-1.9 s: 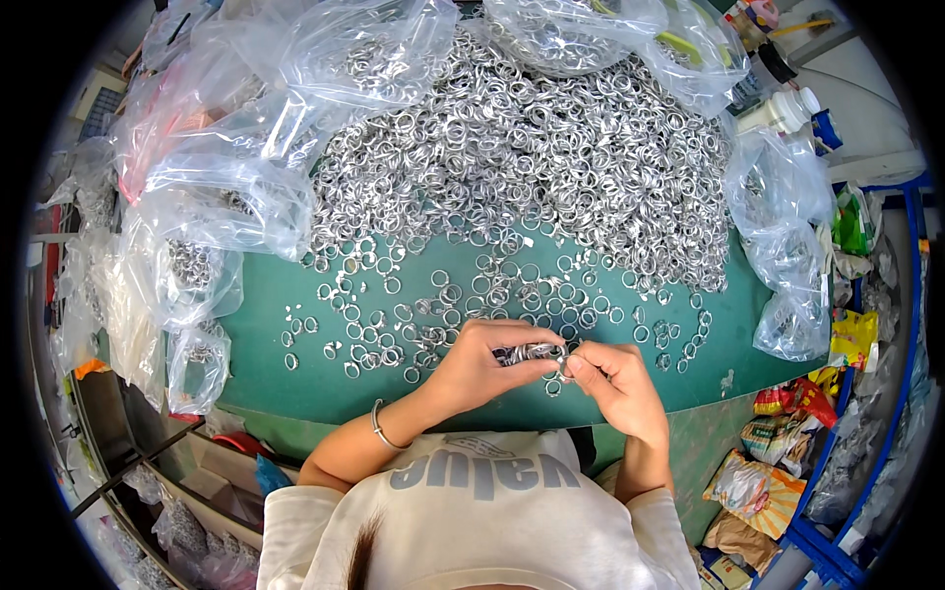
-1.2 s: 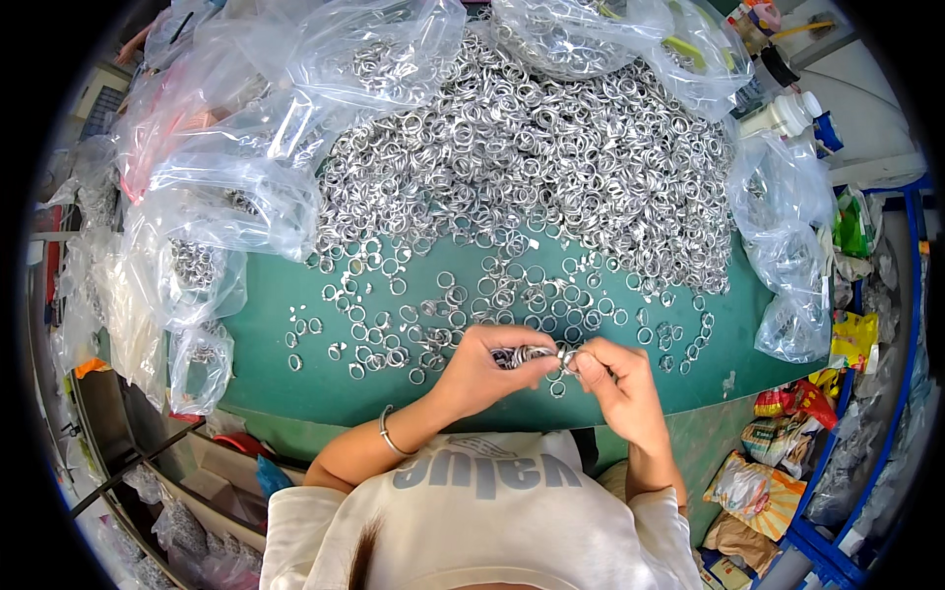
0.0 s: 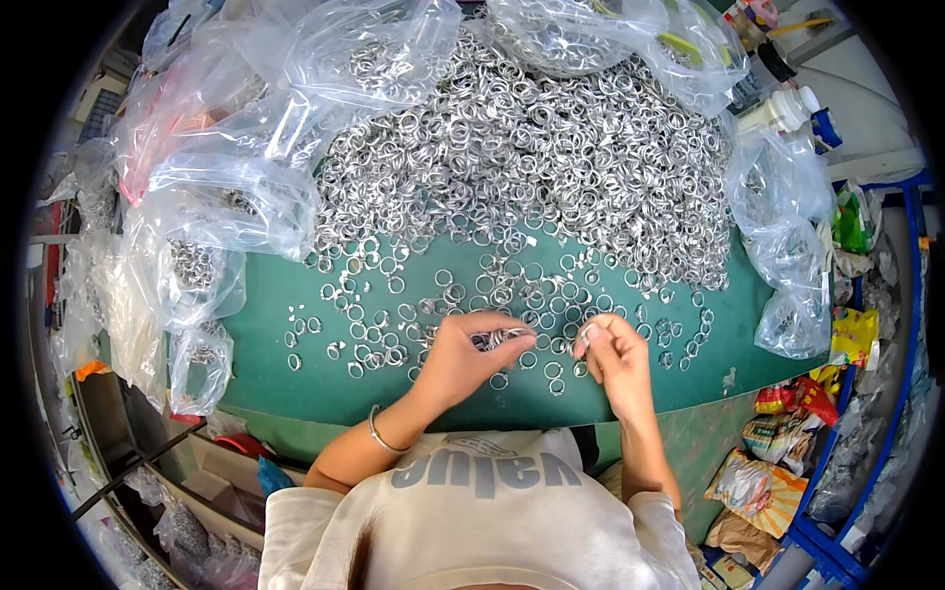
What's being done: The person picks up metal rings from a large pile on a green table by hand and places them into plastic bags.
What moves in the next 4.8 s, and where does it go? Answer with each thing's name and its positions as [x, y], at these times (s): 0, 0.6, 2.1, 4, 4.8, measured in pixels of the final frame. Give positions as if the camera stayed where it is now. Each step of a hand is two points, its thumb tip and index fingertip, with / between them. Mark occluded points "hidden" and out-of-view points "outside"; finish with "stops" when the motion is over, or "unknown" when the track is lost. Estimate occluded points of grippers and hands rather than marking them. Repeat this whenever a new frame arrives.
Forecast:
bunch of silver rings: [496, 339] [519, 364] outside hidden hidden
small bunch of silver rings: hidden [602, 378] hidden [362, 321] [244, 181]
left hand: [528, 338]/[527, 334] [523, 321]/[548, 335] outside [346, 271]/[375, 260] [242, 172]/[235, 153]
right hand: [592, 327]/[581, 334] [564, 370]/[560, 344] [628, 57]/[626, 40] [367, 344]/[333, 301] [479, 332]/[474, 314]

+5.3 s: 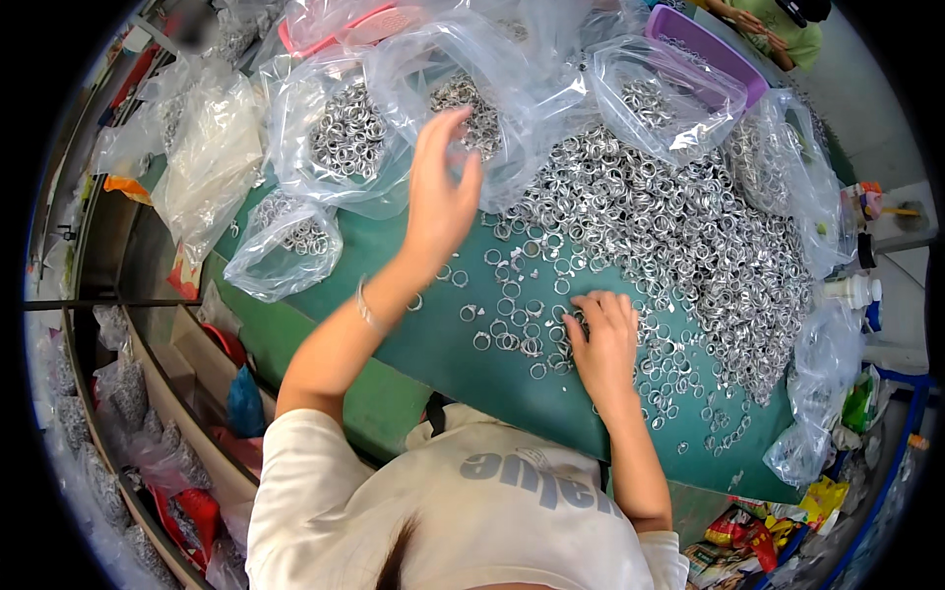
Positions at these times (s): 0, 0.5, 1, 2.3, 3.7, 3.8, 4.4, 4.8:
silver ring: hidden [596, 326] [559, 328] [552, 340] hidden hidden hidden hidden
left hand: [470, 152]/[469, 112] [496, 294]/[503, 265] [510, 319]/[524, 295] [538, 337]/[546, 338] outside [205, 584]/outside [504, 301]/[508, 284] [491, 312]/[493, 297]
right hand: [575, 319]/[579, 305] [606, 328]/[593, 307] [581, 315]/[547, 306] [561, 345]/[553, 337] [556, 337]/[557, 323] [580, 328]/[583, 315] [565, 309]/[573, 301] [565, 328]/[569, 311]

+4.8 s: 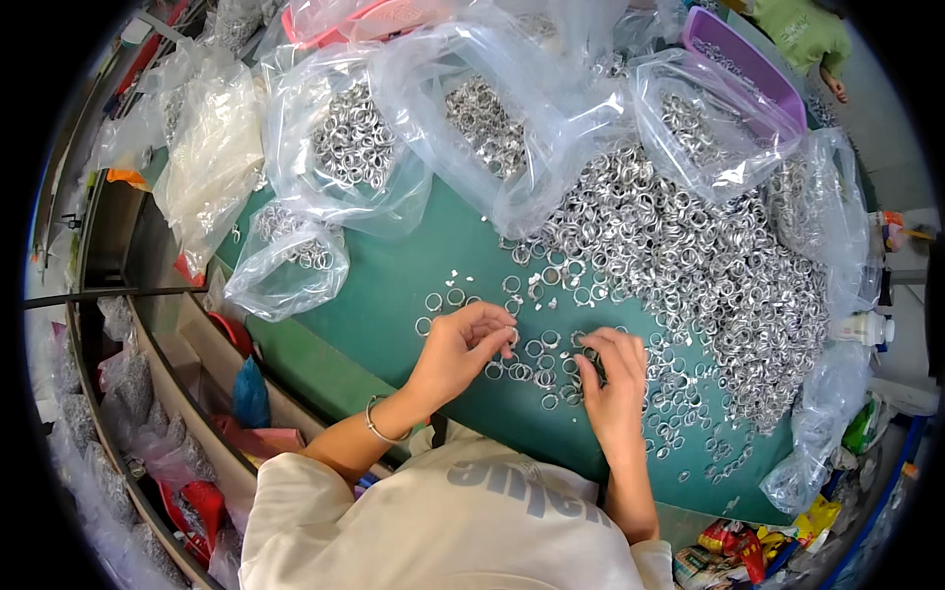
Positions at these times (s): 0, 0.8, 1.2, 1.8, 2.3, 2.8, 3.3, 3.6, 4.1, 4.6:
bunch of silver rings: hidden hidden hidden hidden hidden hidden hidden hidden [446, 303] [410, 302]
left hand: [506, 339]/[509, 323] [504, 364]/[513, 339] [496, 374]/[503, 360] [450, 365]/[453, 352] [439, 344]/[421, 312] [442, 342]/[430, 313] [446, 315]/[441, 288] [426, 294]/[426, 282] [462, 305]/[455, 295] [394, 287]/[405, 305]
right hand: [581, 359]/[587, 343] [593, 352]/[599, 343] [588, 350]/[592, 342] [569, 369]/[576, 357] [493, 324]/[489, 309] [622, 334]/[610, 355] [626, 356]/[630, 382] [638, 345]/[634, 361] [588, 340]/[596, 339] [567, 360]/[561, 355]

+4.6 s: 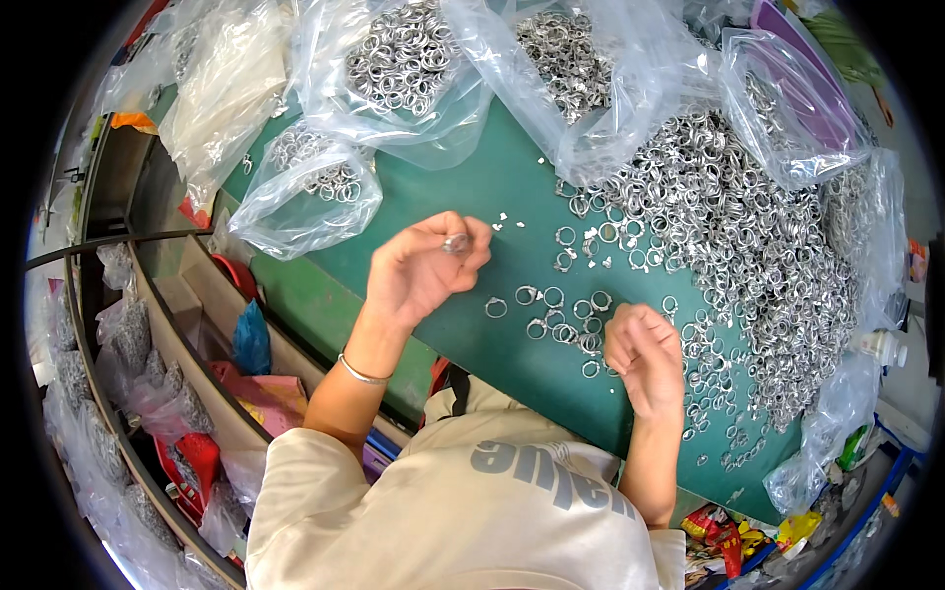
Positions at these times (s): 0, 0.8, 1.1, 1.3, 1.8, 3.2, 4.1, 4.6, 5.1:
bunch of silver rings: [456, 243] [510, 305] [450, 288] [447, 292] [440, 302] [410, 297] hidden hidden [500, 329]
bunch of silver rings: hidden hidden hidden hidden hidden [532, 299] [610, 339] [643, 357] [632, 367]
left hand: [440, 224]/[449, 246] [538, 304]/[535, 301] [465, 294]/[477, 283] [492, 320]/[492, 295] [450, 300]/[454, 289] [406, 249]/[416, 291] [538, 341]/[544, 321] [543, 338]/[549, 320] [529, 326]/[534, 318]
right hand: [620, 327]/[613, 321] [597, 328]/[600, 314] [568, 317]/[569, 311] [594, 330]/[599, 328] [567, 333]/[573, 317] [488, 292]/[493, 287] [622, 341]/[634, 332] [632, 361]/[644, 347] [640, 371]/[640, 363]

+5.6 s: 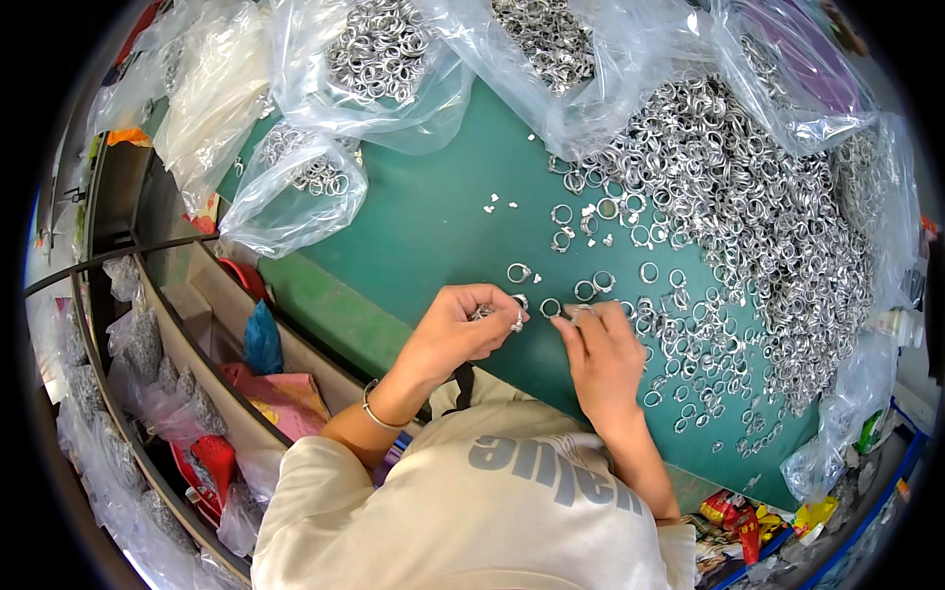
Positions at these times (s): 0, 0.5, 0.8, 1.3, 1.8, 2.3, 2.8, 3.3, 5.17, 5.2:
bunch of silver rings: [484, 313] [485, 319] [503, 338] [532, 348] [536, 361] [579, 300] hidden hidden [663, 368] [666, 373]
bunch of silver rings: [623, 352] [608, 352] [638, 368] [678, 390] [658, 387] [635, 368] [714, 366] [711, 338] [693, 440] [692, 440]
left hand: [515, 312]/[519, 320] [513, 319]/[521, 329] [525, 325]/[528, 338] [554, 352]/[562, 356] [573, 360]/[575, 373] [609, 310]/[617, 288] [560, 247]/[562, 235] [526, 298]/[531, 282] [683, 360]/[682, 369] [683, 361]/[684, 373]
right hand: [560, 322]/[574, 326] [634, 310]/[624, 358] [609, 327]/[612, 376] [661, 360]/[665, 371] [649, 381]/[656, 373] [616, 362]/[626, 343] [687, 338]/[697, 328] [720, 323]/[713, 331] [686, 414]/[696, 408] [685, 414]/[696, 407]

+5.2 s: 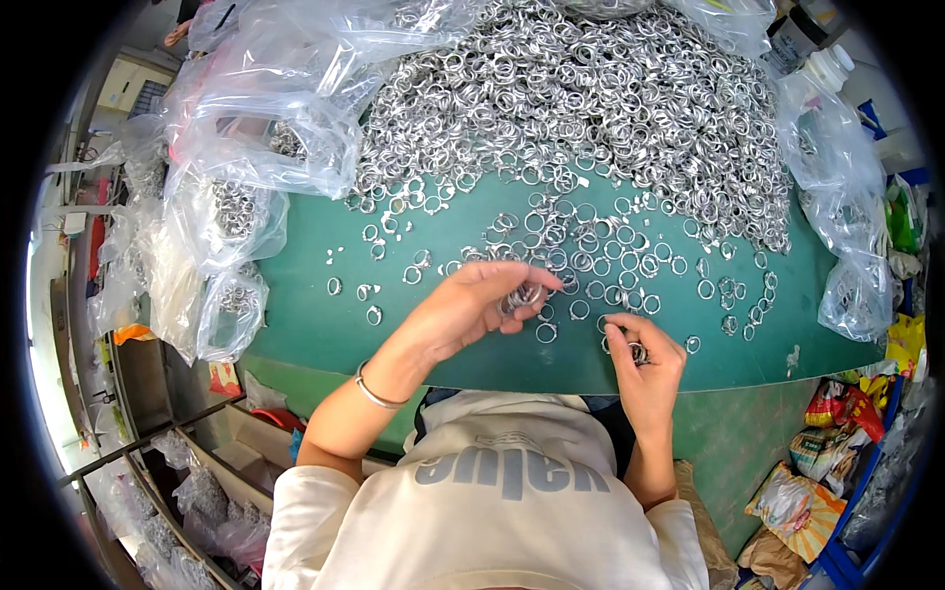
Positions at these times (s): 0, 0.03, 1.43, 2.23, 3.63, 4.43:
bunch of silver rings: [521, 296] [525, 300] [535, 306] hidden [560, 319] [533, 309]
bunch of silver rings: [636, 353] [634, 353] [672, 348] [668, 365] hidden [654, 348]
left hand: [531, 276]/[556, 287] [528, 277]/[558, 289] [575, 327]/[562, 320] [605, 331]/[605, 316] [597, 333]/[598, 331] [565, 308]/[564, 294]
right hand: [608, 330]/[613, 317] [605, 330]/[610, 316] [641, 327]/[644, 320] [643, 348]/[655, 337] [607, 367]/[614, 353] [644, 332]/[652, 324]

